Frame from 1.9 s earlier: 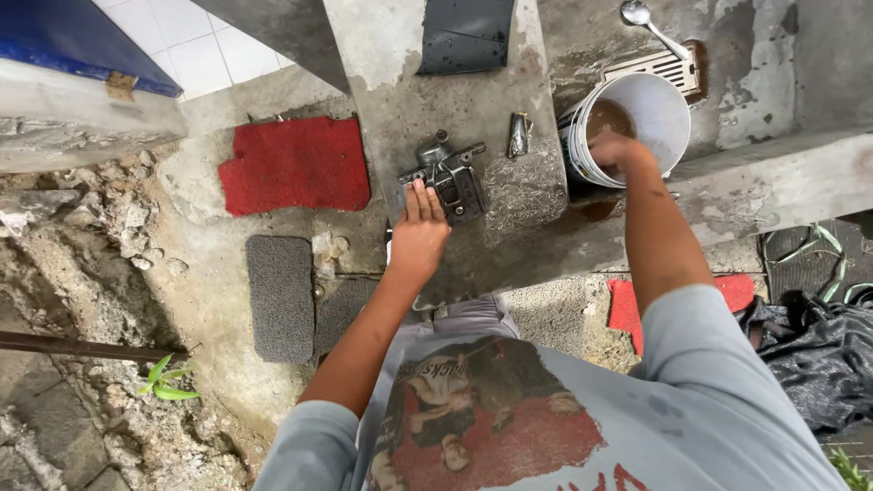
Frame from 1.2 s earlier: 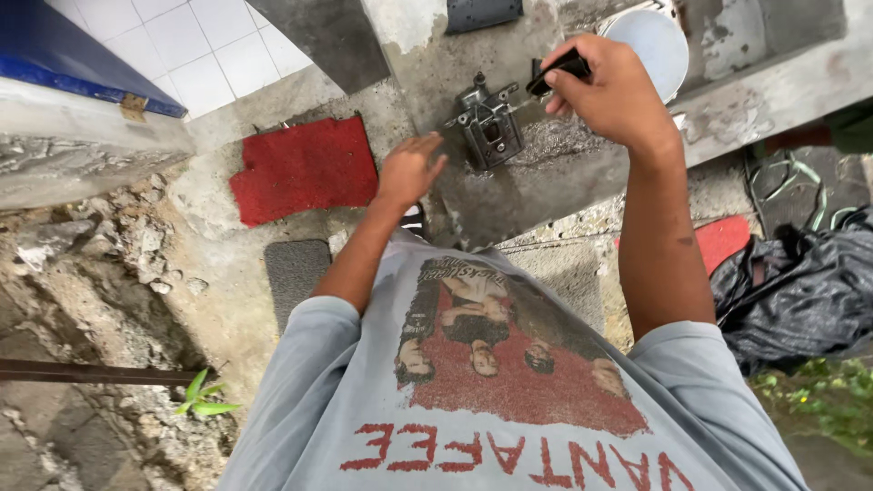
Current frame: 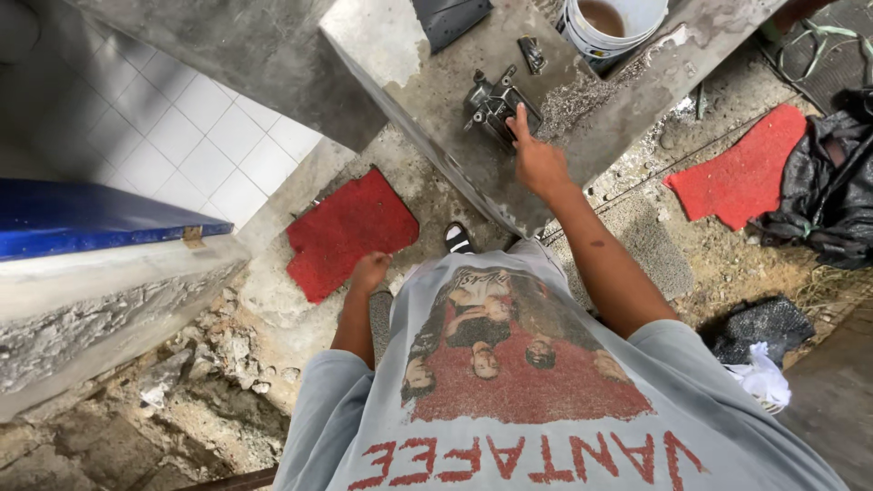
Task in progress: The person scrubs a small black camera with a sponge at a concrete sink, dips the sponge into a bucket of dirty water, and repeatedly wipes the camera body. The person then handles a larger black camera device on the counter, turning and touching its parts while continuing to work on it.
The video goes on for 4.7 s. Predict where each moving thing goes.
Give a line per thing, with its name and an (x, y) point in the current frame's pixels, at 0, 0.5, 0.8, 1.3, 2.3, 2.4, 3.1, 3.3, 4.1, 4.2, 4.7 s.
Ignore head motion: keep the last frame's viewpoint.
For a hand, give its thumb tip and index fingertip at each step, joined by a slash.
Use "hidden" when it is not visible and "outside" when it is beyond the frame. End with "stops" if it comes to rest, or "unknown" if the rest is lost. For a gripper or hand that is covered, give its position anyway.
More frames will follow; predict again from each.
left hand: (397, 249)/(392, 251) (392, 297)/(389, 301) (391, 294)/(390, 293) (391, 293)/(390, 294) (480, 165)/(453, 128) (496, 160)/(460, 115) (500, 159)/(455, 108) (498, 158)/(455, 110) (501, 145)/(460, 99) stops
right hand: (519, 150)/(522, 106) (527, 141)/(533, 92) (526, 137)/(533, 88) (526, 151)/(529, 106) (531, 146)/(511, 115) (526, 143)/(506, 113) (529, 145)/(502, 116) (527, 143)/(500, 113) (533, 128)/(506, 100) (535, 129)/(507, 104) (530, 124)/(504, 100)

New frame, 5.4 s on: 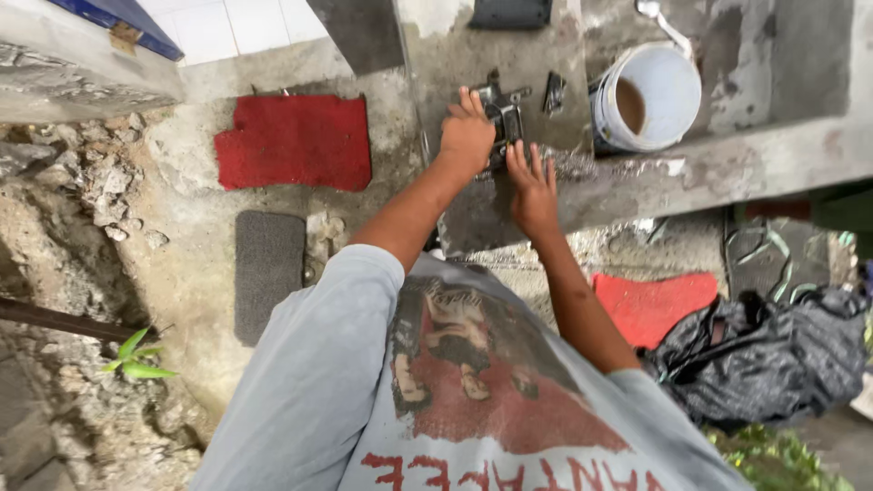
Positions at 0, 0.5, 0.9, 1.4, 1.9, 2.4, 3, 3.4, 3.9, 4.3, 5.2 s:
black metal device with protruding brackets: (498, 123) (496, 118) (496, 117) (491, 114) (494, 116) (491, 116) (490, 121) (488, 121) (490, 121) (491, 124) (488, 138)
left hand: (477, 159)/(473, 99) (476, 158)/(470, 92) (476, 144)/(469, 86) (475, 126)/(469, 88) (475, 130)/(469, 95) (474, 131)/(470, 111) (467, 141)/(466, 118) (463, 157)/(462, 119) (463, 144)/(464, 120) (465, 147)/(464, 121) (461, 172)/(453, 119)
right hand: (522, 169)/(507, 134) (522, 169)/(508, 133) (522, 174)/(507, 133) (519, 159)/(506, 122) (518, 161)/(505, 126) (515, 165)/(502, 126) (511, 171)/(500, 136) (515, 170)/(500, 135) (511, 156)/(498, 126) (513, 152)/(500, 124) (618, 135)/(611, 128)

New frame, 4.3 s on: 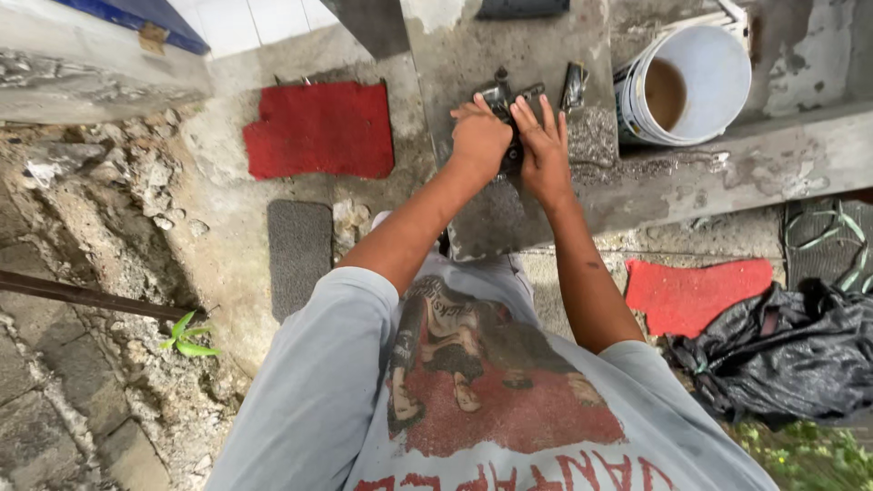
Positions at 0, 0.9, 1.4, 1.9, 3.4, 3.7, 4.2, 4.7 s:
small black sponge: hidden hidden (647, 91) (542, 96) (608, 89) (539, 103) hidden hidden
left hand: (481, 141)/(480, 112) (477, 167)/(467, 113) (486, 182)/(463, 112) (515, 163)/(497, 96) (516, 145)/(493, 90) (502, 119)/(485, 90) (502, 160)/(479, 92) (501, 147)/(481, 81)
right hand: (530, 147)/(515, 118) (654, 119)/(647, 111) (643, 95)/(639, 87) (542, 108)/(531, 89) (611, 97)/(605, 93) (541, 110)/(531, 101) (514, 144)/(502, 111) (505, 152)/(506, 104)

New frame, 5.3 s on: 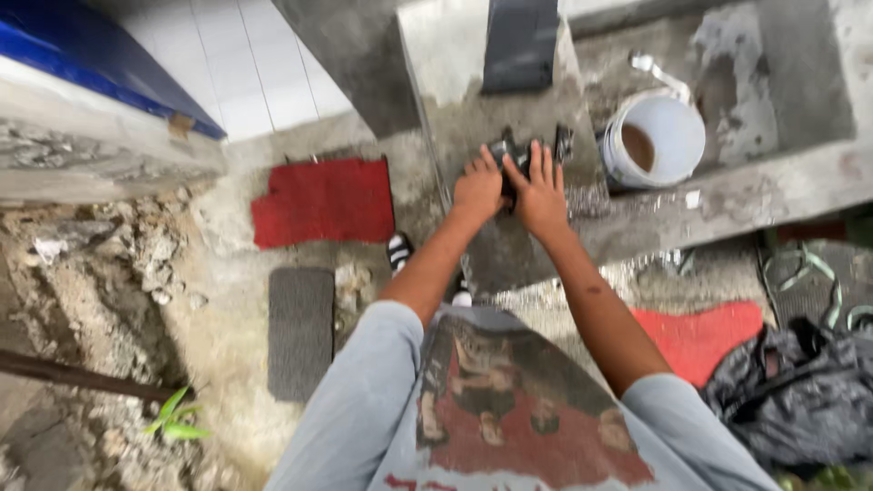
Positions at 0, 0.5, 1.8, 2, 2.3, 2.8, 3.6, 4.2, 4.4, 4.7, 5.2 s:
right hand: (511, 194)/(507, 158) (541, 181)/(534, 163) (515, 165)/(527, 160) stops

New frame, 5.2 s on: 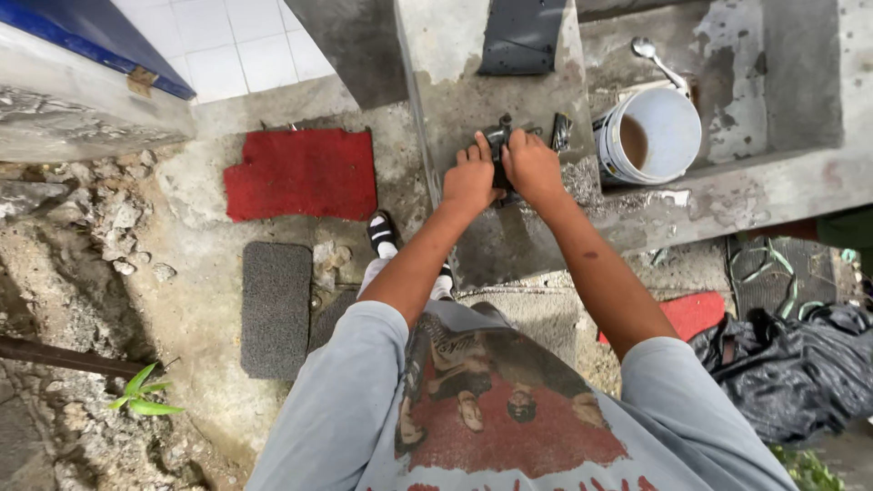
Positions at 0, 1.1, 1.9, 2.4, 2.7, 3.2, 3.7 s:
left hand: (501, 199)/(476, 134) (483, 177)/(472, 130) (473, 178)/(464, 131) (490, 200)/(463, 133) (489, 193)/(466, 131) (484, 182)/(466, 122) (482, 183)/(468, 129)
right hand: (508, 152)/(521, 149) (497, 163)/(501, 155) (486, 165)/(485, 150) (525, 166)/(525, 162) (497, 182)/(494, 152) (497, 175)/(494, 139) (499, 186)/(495, 145)

